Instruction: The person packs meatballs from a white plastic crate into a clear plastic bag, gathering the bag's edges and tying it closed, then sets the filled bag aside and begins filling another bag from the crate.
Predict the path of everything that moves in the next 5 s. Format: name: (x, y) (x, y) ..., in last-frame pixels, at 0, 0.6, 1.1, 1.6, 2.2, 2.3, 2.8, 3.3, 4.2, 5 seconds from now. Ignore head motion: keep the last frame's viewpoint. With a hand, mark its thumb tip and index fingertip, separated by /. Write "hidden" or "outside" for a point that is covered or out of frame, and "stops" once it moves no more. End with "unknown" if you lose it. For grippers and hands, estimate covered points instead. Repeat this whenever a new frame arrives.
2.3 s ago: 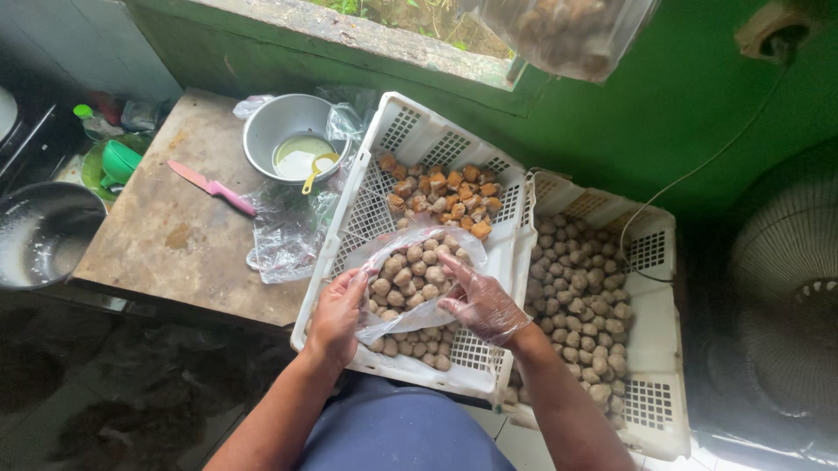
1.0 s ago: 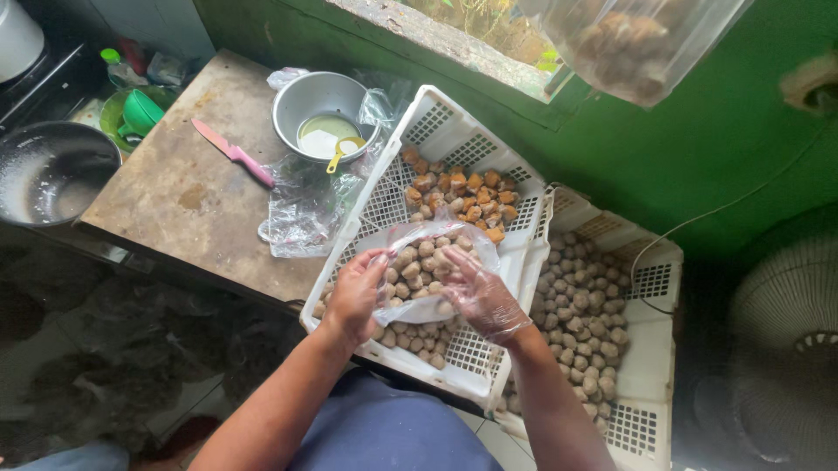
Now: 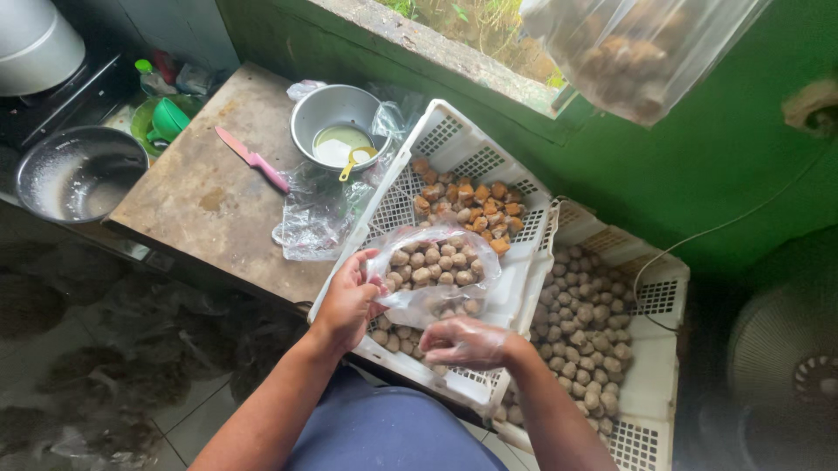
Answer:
clear plastic bag of meatballs: (433, 272) (432, 278) (433, 277) (430, 279) (431, 279) (432, 276) (428, 281) (440, 266) (446, 267) (434, 254)
left hand: (380, 295)/(378, 254) (400, 280)/(395, 259) (384, 266)/(394, 267) (381, 270)/(394, 267) (383, 269)/(397, 265) (383, 269)/(398, 265) (387, 272)/(402, 270) (403, 224)/(416, 224) (405, 234)/(418, 232) (391, 139)/(409, 139)
right hand: (427, 361)/(427, 351) (384, 336)/(376, 331) (408, 360)/(409, 354) (425, 338)/(423, 333) (400, 353)/(391, 348) (396, 348)/(399, 344) (446, 308)/(447, 276) (368, 327)/(365, 316) (361, 338)/(356, 329) (513, 248)/(515, 253)

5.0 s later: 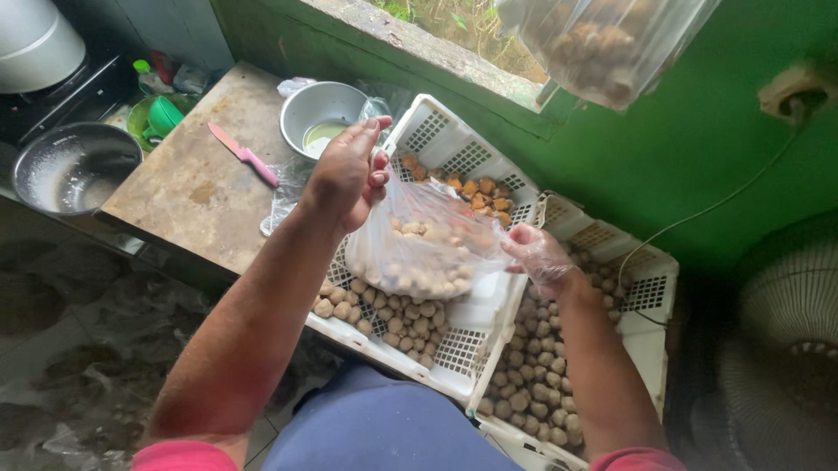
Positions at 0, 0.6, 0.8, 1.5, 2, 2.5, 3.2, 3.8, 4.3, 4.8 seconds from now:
clear plastic bag of meatballs: (419, 245) (422, 244) (421, 237) (408, 234) (253, 140) (121, 193) (225, 159) (203, 150) stops
left hand: (372, 127)/(391, 128) (384, 161)/(394, 157) (391, 161)/(405, 158) (394, 69)/(428, 90) outside outside (156, 19)/(183, 36) (321, 256)/(292, 220) (317, 270)/(313, 257) (316, 272)/(316, 264)
right hand: (500, 242)/(502, 247) (518, 169)/(504, 171) (448, 185)/(439, 162) (485, 226)/(492, 205) (467, 325)/(472, 307) (465, 319)/(472, 304) (464, 318)/(472, 304) (420, 318)/(424, 283) (392, 348)/(391, 325) (428, 268)/(444, 242)

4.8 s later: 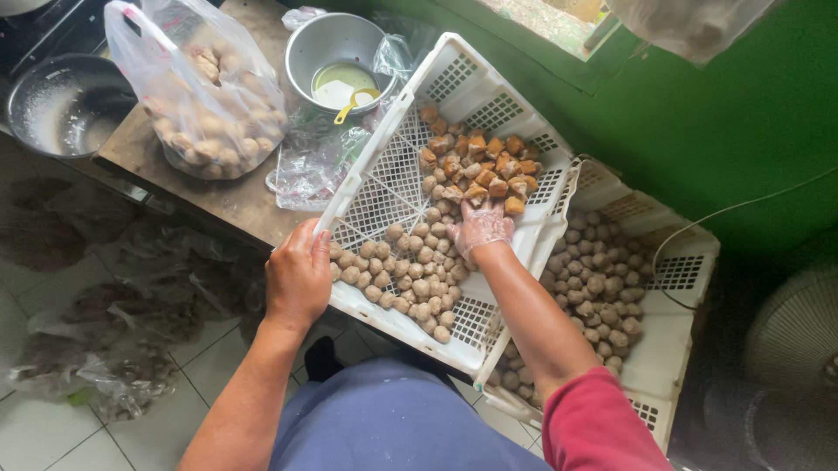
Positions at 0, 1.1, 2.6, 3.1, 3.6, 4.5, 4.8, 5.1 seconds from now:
right hand: (445, 229)/(464, 202) (400, 277)/(404, 250) (426, 213)/(428, 184) (424, 189)/(446, 159) (417, 161)/(453, 164) (381, 248)/(409, 214) (448, 215)/(472, 192) (463, 170)/(505, 170)

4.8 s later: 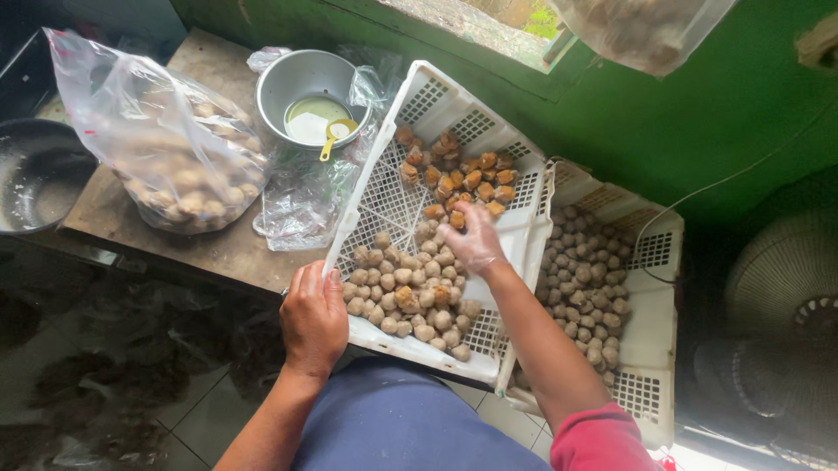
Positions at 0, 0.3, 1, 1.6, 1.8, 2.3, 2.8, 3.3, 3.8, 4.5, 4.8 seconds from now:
right hand: (437, 231)/(454, 205) (444, 186)/(482, 180) (435, 207)/(453, 196) (462, 205)/(476, 182) (459, 200)/(467, 171) (437, 187)/(451, 181) (410, 225)/(427, 217) (442, 229)/(447, 214) (398, 321)/(392, 310) (429, 260)/(410, 237) (388, 262)/(386, 234)

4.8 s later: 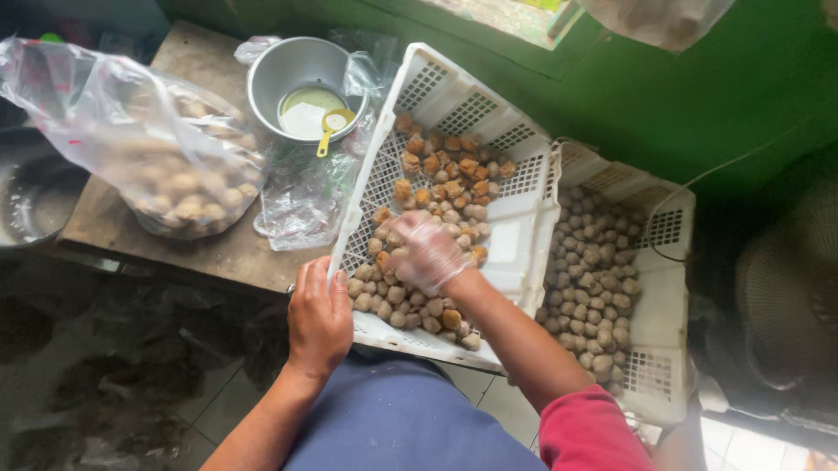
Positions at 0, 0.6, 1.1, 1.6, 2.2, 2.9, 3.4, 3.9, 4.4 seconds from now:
thin clear plastic bag: hidden (710, 405) (710, 405) (721, 449) (517, 379) (412, 260) (401, 222) (429, 199) (398, 201)
white plastic crate with meatballs and orange tofu pieces: (441, 209) (439, 212) (420, 221) (389, 221) (443, 212) stops
left hand: (338, 274)/(333, 259) (336, 284)/(330, 263) (321, 283)/(312, 257) (287, 255)/(268, 238) (500, 387)/(530, 330) (280, 253)/(304, 248) (327, 178)/(337, 140) (433, 240)/(440, 176) (358, 252)/(334, 209)
right hand: (394, 255)/(390, 226) (434, 247)/(461, 212) (727, 417)/(754, 430) outside/(754, 453) (578, 307)/(563, 293) (521, 256)/(516, 252) (459, 260)/(452, 254) (481, 256)/(485, 245) (428, 233)/(421, 167)

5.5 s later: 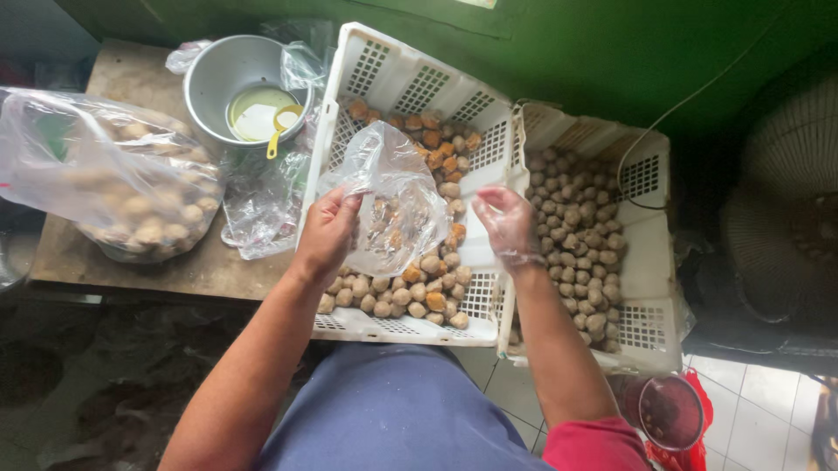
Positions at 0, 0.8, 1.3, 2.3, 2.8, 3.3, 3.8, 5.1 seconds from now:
left hand: (360, 199)/(374, 200) (367, 195)/(379, 177) (361, 194)/(372, 174) (357, 198)/(371, 182) (355, 200)/(368, 182) (353, 198)/(369, 184) (345, 181)/(359, 181) (348, 192)/(362, 185)
right hand: (465, 203)/(466, 196) (424, 244)/(422, 223) (437, 286)/(433, 283) (459, 246)/(450, 238) (455, 247)/(425, 242) (442, 266)/(432, 253) (430, 278)/(431, 259) (449, 268)/(444, 260)

